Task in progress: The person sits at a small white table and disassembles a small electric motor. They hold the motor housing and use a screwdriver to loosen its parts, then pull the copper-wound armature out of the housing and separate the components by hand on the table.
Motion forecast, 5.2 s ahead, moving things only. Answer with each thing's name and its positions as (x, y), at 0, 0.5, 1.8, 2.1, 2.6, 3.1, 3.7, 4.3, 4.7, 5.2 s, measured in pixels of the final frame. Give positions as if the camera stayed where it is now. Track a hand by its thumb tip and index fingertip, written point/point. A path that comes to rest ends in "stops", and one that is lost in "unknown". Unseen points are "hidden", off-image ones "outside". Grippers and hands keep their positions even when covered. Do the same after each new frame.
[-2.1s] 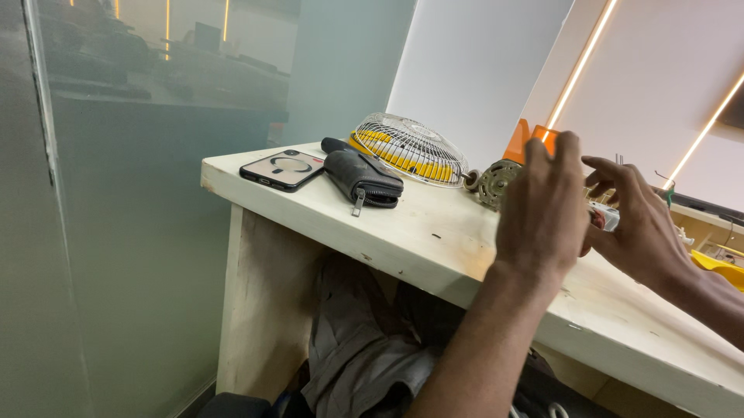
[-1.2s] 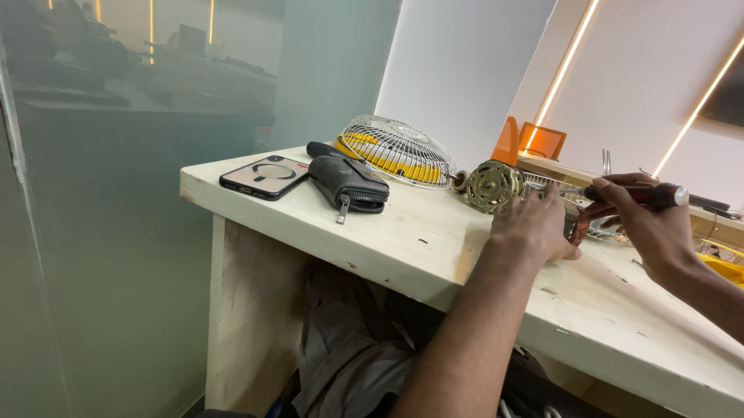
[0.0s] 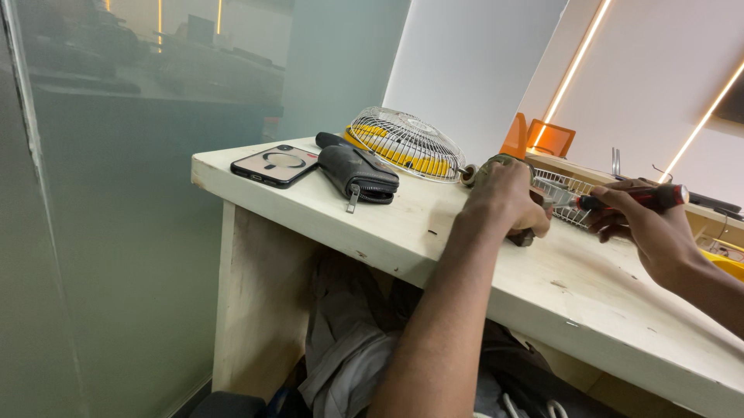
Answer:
red and black screwdriver: (599, 202) (615, 206) (566, 207) (562, 208) (554, 205) (541, 215) (536, 221) stops
copper-wound motor core: (527, 215) (506, 203) (483, 200) (485, 200) stops
left hand: (543, 236)/(521, 198) (515, 224)/(479, 180) (495, 213)/(457, 185) (496, 212)/(462, 181) (501, 216)/(459, 172) (496, 217)/(459, 172) (500, 218)/(453, 165) stops
right hand: (600, 194)/(593, 196) (635, 189)/(624, 191) (601, 209)/(574, 194) (593, 213)/(572, 199) (584, 212)/(568, 196) (556, 233)/(562, 214) (541, 242)/(552, 219) stops

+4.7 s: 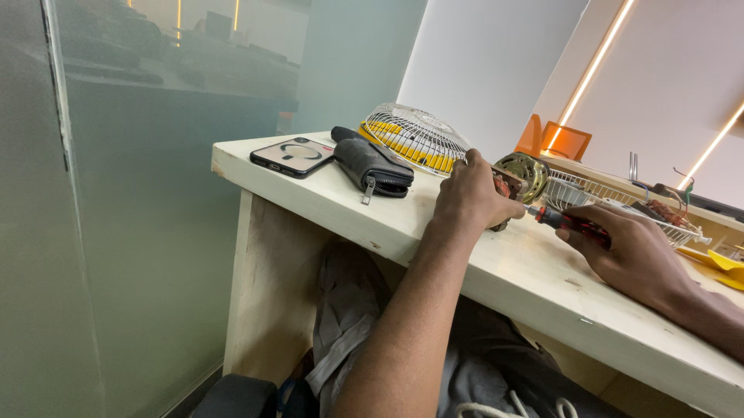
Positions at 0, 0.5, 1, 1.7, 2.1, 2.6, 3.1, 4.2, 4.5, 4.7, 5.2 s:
copper-wound motor core: (503, 192) (505, 190) (507, 192) (509, 195) (510, 197) (513, 198) stops
left hand: (519, 217)/(473, 166) (522, 216)/(475, 162) (521, 218)/(476, 164) (524, 221)/(476, 164) (527, 222)/(476, 162) stops

